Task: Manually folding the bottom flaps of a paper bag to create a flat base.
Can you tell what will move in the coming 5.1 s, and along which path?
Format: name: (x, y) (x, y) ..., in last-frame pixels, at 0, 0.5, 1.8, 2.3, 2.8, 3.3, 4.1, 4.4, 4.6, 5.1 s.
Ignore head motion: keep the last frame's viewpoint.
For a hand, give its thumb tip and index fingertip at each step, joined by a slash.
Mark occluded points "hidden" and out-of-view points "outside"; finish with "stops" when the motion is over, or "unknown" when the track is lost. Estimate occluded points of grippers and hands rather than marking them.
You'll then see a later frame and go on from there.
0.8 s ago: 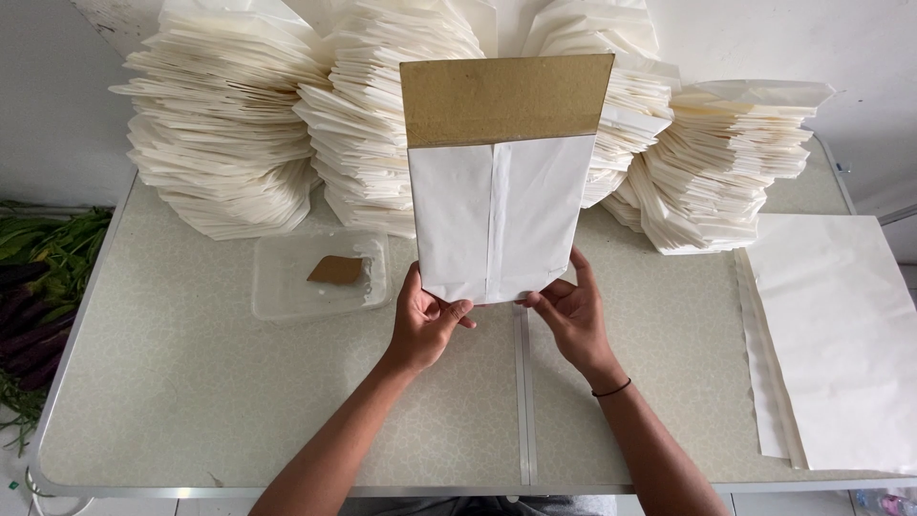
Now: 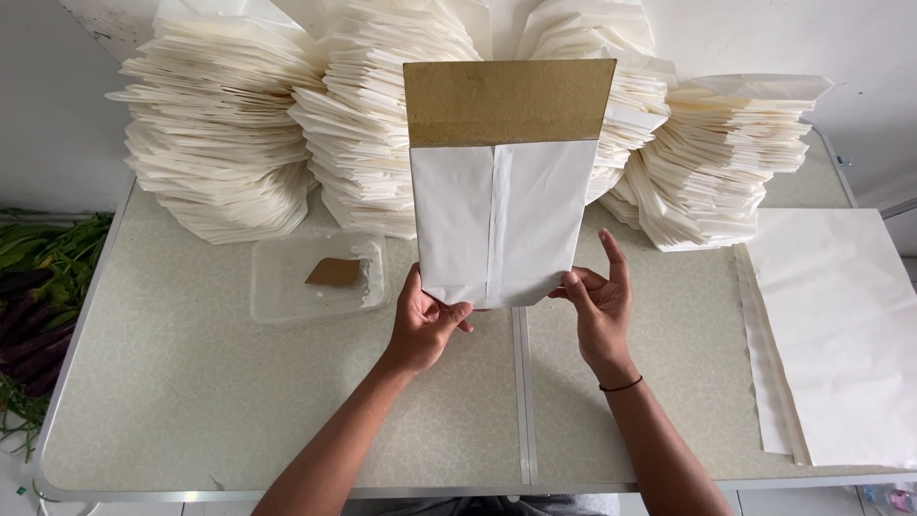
white paper bag with brown cardboard insert: (503, 189) (536, 209) (499, 320) (531, 291) (491, 243) (517, 202) (502, 188) (481, 190) (459, 219) (469, 233)
left hand: (462, 309)/(445, 272) (475, 318)/(465, 276) (430, 275)/(430, 304) (465, 294)/(475, 302) (431, 277)/(441, 281) (466, 295)/(460, 279) (475, 308)/(460, 280) (449, 287)/(445, 268) (424, 272)/(421, 260) (415, 261)/(427, 259)
right hand: (571, 275)/(607, 234) (594, 272)/(628, 237) (579, 277)/(600, 247) (620, 271)/(644, 257) (566, 285)/(594, 244) (572, 284)/(601, 236) (527, 301)/(570, 239) (532, 303)/(579, 238) (551, 296)/(595, 234) (577, 279)/(601, 238)

